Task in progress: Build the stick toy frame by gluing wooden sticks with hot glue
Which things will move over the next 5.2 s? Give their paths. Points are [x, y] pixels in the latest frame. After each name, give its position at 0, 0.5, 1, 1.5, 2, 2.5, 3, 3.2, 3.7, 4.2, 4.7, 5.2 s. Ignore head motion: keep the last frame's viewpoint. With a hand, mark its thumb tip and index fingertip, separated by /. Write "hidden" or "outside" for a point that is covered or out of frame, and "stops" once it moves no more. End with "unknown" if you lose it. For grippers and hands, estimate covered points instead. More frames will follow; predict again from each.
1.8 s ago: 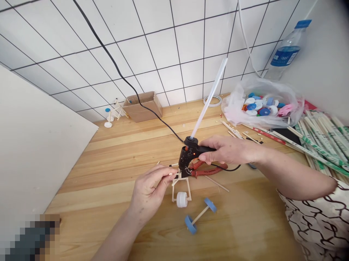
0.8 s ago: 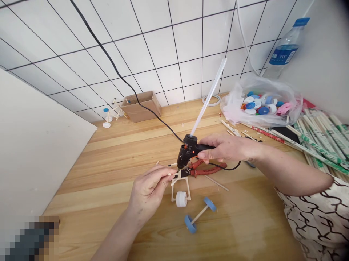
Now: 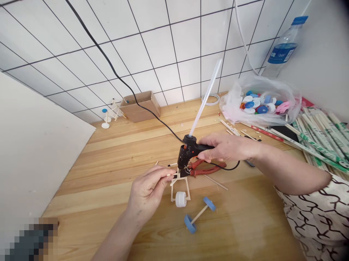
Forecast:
black hot glue gun: [189, 150] [189, 147] [189, 148] [187, 150] [188, 150] [188, 153] [188, 158] [189, 158] [189, 152] stops
right hand: [199, 159]/[207, 160] [197, 156]/[200, 158] [198, 156]/[202, 159] [198, 159]/[201, 162] [199, 159]/[203, 161] [199, 161]/[202, 163] [201, 167]/[193, 164] [202, 166]/[194, 164] [197, 156]/[200, 161] [195, 153]/[201, 163] [193, 151]/[204, 160] [194, 151]/[206, 163]

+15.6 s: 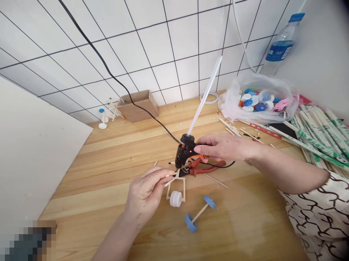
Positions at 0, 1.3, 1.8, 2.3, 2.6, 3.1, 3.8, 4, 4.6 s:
black hot glue gun: [187, 149] [192, 137] stops
left hand: [167, 176]/[175, 176] [167, 175]/[176, 176] [168, 175]/[176, 174] [167, 176]/[177, 169] [167, 175]/[175, 170] [168, 174]/[176, 173] [167, 174]/[176, 173] [167, 174]/[176, 173] [167, 175]/[177, 169]
right hand: [193, 151]/[203, 161] [197, 139]/[200, 147] [199, 145]/[203, 149] [199, 145]/[200, 149] [199, 145]/[198, 149] [198, 146]/[199, 150] stops

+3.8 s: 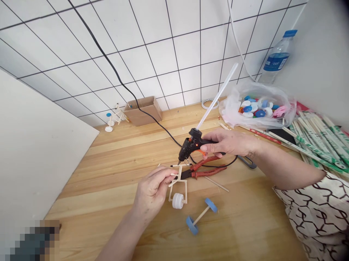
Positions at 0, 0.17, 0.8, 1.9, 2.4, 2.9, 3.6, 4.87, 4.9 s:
black hot glue gun: [194, 142] [194, 142] [193, 142] [202, 118] [188, 107] [219, 121] [186, 123] [186, 130] [186, 130]
left hand: [170, 175]/[179, 174] [170, 176]/[179, 175] [170, 176]/[180, 171] [172, 175]/[180, 176] [170, 175]/[180, 179] [170, 176]/[180, 181] [171, 175]/[181, 179] stops
right hand: [199, 150]/[202, 153] [199, 150]/[200, 153] [200, 150]/[202, 154] [205, 129]/[207, 130] [190, 114]/[197, 118] [221, 129]/[223, 133] [187, 123]/[189, 122] [174, 171]/[171, 176] [174, 171]/[171, 176]

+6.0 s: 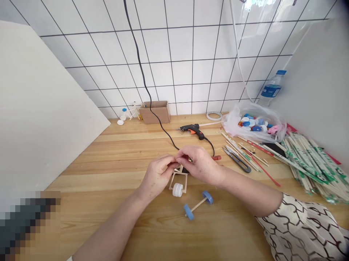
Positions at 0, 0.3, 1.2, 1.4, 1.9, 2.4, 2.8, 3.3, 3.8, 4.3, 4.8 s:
left hand: [177, 162]/[181, 166] [175, 162]/[177, 160] [174, 162]/[177, 161] [173, 163]/[177, 161] [175, 163]/[178, 162] [175, 162]/[178, 162] [175, 162]/[178, 162] [175, 164]/[180, 161] [172, 165]/[181, 160] stops
right hand: [179, 159]/[177, 163] [179, 159]/[177, 164] [178, 159]/[176, 162] [177, 160]/[176, 163] [176, 160]/[176, 164] [176, 160]/[176, 164] [180, 162]/[177, 165] [179, 162]/[177, 167] [182, 162]/[178, 166] [186, 207]/[177, 219] outside

